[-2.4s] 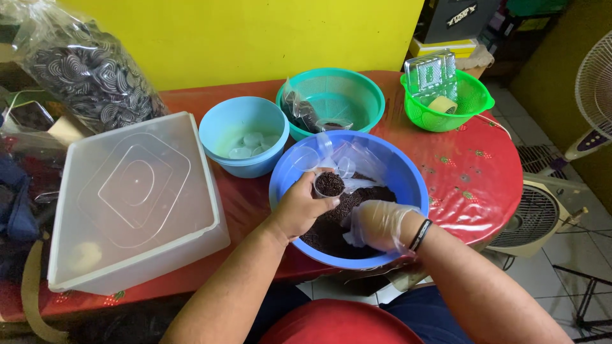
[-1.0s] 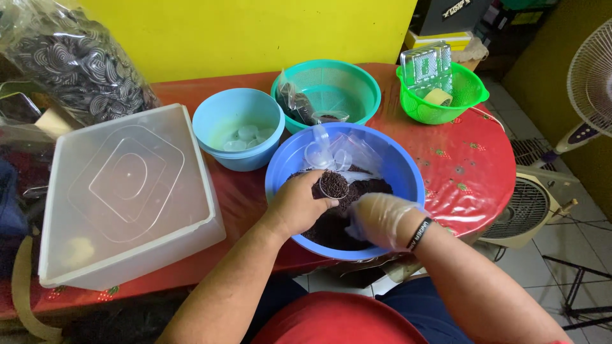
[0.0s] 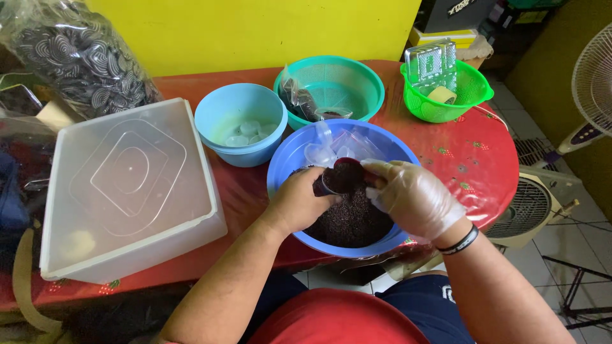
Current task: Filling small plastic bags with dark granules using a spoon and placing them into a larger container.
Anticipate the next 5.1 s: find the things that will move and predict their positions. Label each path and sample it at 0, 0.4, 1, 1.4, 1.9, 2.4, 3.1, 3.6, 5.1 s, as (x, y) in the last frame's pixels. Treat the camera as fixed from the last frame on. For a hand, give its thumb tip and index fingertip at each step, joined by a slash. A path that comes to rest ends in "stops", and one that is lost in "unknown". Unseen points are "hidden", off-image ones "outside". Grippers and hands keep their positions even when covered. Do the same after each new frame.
red plastic spoon: (354, 173) (343, 180) (339, 183) (342, 183) (352, 175) (343, 180) (349, 173) (347, 186) (355, 169)
left hand: (344, 198)/(332, 174) (341, 201)/(333, 179) (341, 200)/(332, 172) (340, 203)/(328, 172) (336, 197)/(328, 171) (335, 197)/(332, 173) (334, 199)/(334, 172) (333, 201)/(328, 173) (327, 188)/(326, 167)
right hand: (369, 186)/(356, 169) (347, 198)/(339, 175) (363, 175)/(348, 169) (355, 204)/(345, 183) (358, 194)/(354, 169) (355, 196)/(347, 174) (353, 195)/(350, 174) (366, 212)/(356, 187) (382, 188)/(369, 178)

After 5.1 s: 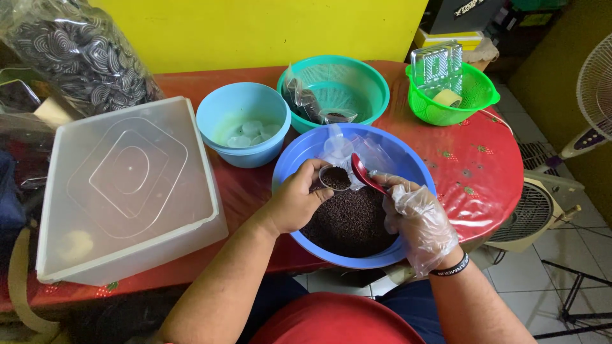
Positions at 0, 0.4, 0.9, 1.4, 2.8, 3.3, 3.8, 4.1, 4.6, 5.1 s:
small clear plastic cup: (335, 179) (336, 181) (336, 181) (337, 181) (339, 188) (344, 196) (343, 199) (343, 195) (343, 194) (331, 176)
red plastic spoon: (362, 172) (363, 173) (357, 177) (360, 174) (365, 178) (351, 185) (349, 187) (354, 180) (352, 180) (385, 167)
left hand: (333, 190)/(332, 169) (334, 196)/(329, 171) (335, 197)/(330, 171) (336, 198)/(332, 170) (336, 202)/(336, 175) (340, 208)/(338, 181) (340, 206)/(337, 182) (341, 207)/(338, 183) (342, 208)/(338, 183) (327, 187)/(328, 165)
right hand: (390, 192)/(376, 181) (389, 192)/(374, 178) (388, 189)/(374, 180) (394, 187)/(382, 174) (385, 202)/(381, 176) (372, 199)/(363, 183) (373, 200)/(368, 185) (375, 200)/(373, 180) (376, 197)/(369, 181) (413, 187)/(406, 171)

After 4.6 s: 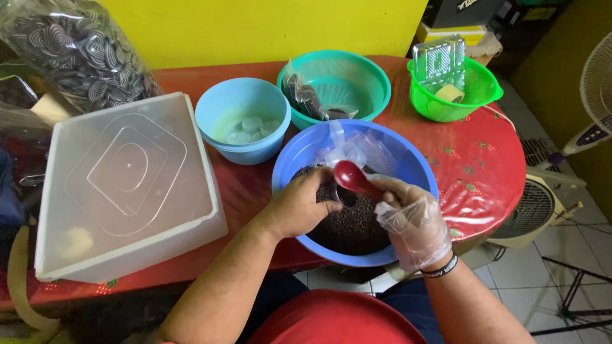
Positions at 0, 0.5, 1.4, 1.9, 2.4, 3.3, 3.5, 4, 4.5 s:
small clear plastic cup: (343, 193) (332, 174) (331, 167) (343, 179) (343, 181) (342, 184) stops
red plastic spoon: (353, 179) (386, 165) (365, 170) (385, 171) (377, 181) (374, 183) (374, 183) (374, 184) (378, 180)
left hand: (343, 207)/(338, 181) (327, 185)/(328, 164) (324, 178)/(329, 153) (341, 191)/(340, 166) (341, 194)/(343, 165) (343, 198)/(346, 171) stops
right hand: (376, 196)/(370, 179) (415, 185)/(407, 170) (386, 199)/(382, 181) (392, 205)/(385, 191) (379, 218)/(373, 206) (373, 220)/(367, 209) (373, 216)/(368, 208) (390, 218)/(375, 205) (379, 220)/(372, 193)

